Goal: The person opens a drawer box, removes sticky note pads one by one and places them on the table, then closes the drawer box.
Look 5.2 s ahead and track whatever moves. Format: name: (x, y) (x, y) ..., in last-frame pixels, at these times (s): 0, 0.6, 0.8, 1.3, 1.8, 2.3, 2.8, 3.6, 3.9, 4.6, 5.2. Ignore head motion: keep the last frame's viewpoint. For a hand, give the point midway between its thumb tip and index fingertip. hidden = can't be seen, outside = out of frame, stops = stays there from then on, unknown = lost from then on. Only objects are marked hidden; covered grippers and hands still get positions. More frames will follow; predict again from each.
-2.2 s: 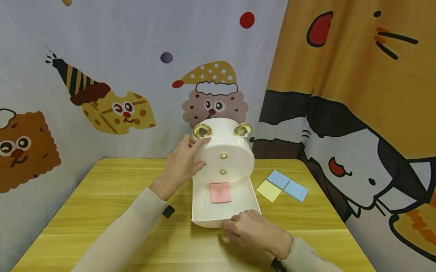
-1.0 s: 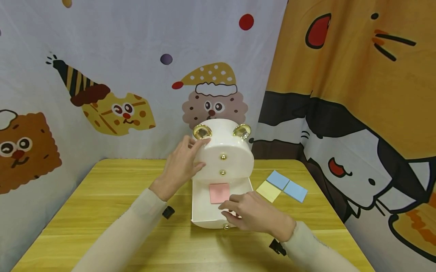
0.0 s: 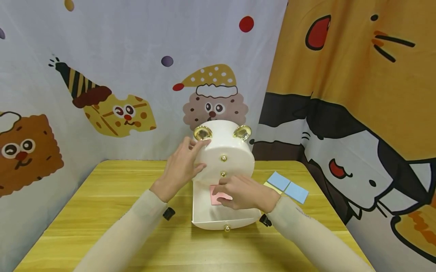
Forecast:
pink sticky note pad: (218, 195) (219, 197) (218, 199) (215, 200) (215, 201) (217, 201) (217, 204) (219, 201) (220, 200) (223, 199) (227, 198)

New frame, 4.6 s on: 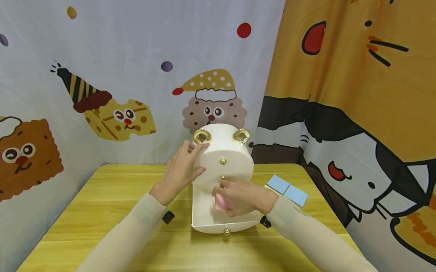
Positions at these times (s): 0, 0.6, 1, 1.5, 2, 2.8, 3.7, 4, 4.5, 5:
pink sticky note pad: (223, 202) (226, 200) (229, 199) (234, 200) (240, 200) (252, 198) (267, 197) (272, 197) (278, 200) (283, 203)
right hand: (223, 205) (225, 204) (226, 203) (231, 203) (237, 202) (250, 200) (267, 199) (272, 199) (277, 201) (282, 206)

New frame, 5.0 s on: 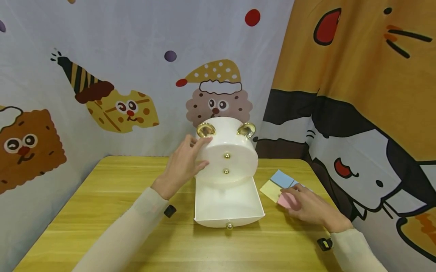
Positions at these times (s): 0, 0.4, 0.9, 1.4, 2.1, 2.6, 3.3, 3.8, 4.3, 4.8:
right hand: (286, 203) (288, 207) (288, 206) (288, 208) (284, 203) (278, 199) (266, 202) (253, 211) (244, 222) (240, 229)

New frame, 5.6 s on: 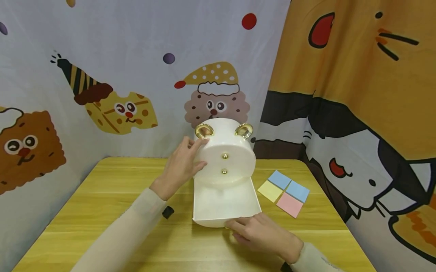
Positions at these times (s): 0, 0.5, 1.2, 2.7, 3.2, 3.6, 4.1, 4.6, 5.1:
white drawer with gold knob: (226, 205) (226, 205) (226, 204) (225, 196) (224, 193) (224, 190) (223, 187) (222, 186) (222, 184)
right hand: (231, 231) (227, 233) (229, 231) (228, 214) (226, 209) (225, 204) (224, 199) (224, 194) (223, 191)

